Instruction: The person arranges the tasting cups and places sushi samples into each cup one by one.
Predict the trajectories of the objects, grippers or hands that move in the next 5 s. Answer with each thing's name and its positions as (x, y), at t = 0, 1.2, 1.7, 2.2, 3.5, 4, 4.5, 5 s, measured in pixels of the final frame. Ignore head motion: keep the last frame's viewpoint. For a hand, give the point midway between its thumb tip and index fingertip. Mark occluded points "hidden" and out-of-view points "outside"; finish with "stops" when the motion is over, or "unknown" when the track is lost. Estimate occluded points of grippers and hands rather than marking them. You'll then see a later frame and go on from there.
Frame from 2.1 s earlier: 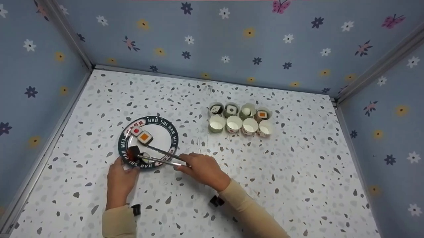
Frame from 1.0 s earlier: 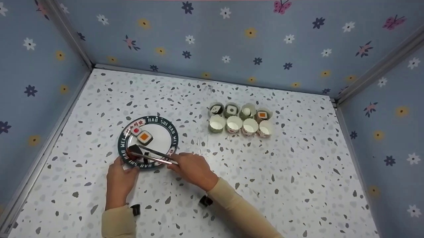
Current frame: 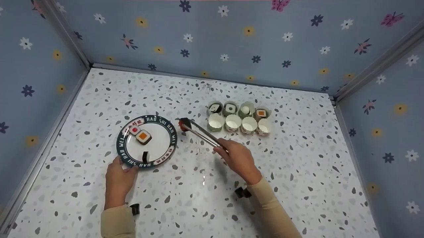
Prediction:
metal tongs: (205, 136) (233, 136) (216, 137) (174, 144) (172, 142) (200, 138) (235, 133) (251, 137)
seaweed sushi with red roe topping: (185, 124) (214, 122) stops
square sushi with orange center: (143, 136) (143, 136) (143, 136) (143, 136) (151, 132) (179, 125) (218, 116) (234, 118)
right hand: (210, 145) (236, 143) (219, 142) (181, 147) (179, 146) (205, 142) (238, 140) (251, 142)

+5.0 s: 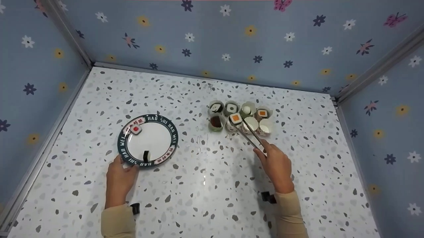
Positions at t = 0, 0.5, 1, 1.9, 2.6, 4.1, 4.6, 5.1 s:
metal tongs: (252, 137) (250, 136) (249, 136) (175, 160) (170, 161) (262, 140) (265, 142) (259, 140)
seaweed roll with green center: (146, 155) (146, 155) (146, 155) (146, 155) (146, 155) (246, 121) (251, 125) (249, 131)
right hand: (252, 142) (251, 142) (249, 142) (181, 161) (177, 164) (262, 148) (264, 150) (259, 146)

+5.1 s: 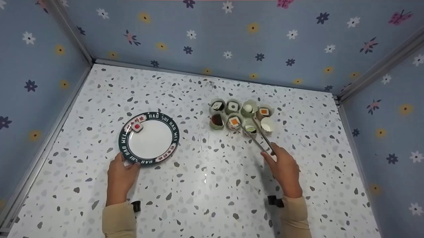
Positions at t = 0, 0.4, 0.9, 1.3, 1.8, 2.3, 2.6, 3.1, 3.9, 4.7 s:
metal tongs: (260, 139) (223, 134) (180, 135) (159, 134) (156, 134) (158, 134) (175, 134) (214, 134) (280, 139) (280, 140)
small sushi with red center: (137, 126) (137, 126) (137, 126) (137, 126) (137, 126) (140, 127) (155, 124) (194, 121) (265, 121) (264, 129)
right hand: (261, 145) (228, 139) (187, 138) (168, 138) (164, 139) (166, 139) (181, 137) (219, 140) (280, 148) (280, 148)

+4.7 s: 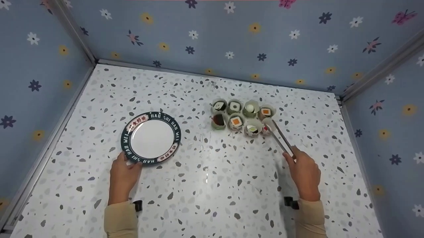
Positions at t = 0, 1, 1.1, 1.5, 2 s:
metal tongs: (282, 140) (235, 139) (227, 139) (205, 139) (182, 145)
right hand: (281, 148) (238, 144) (233, 144) (213, 143) (193, 147)

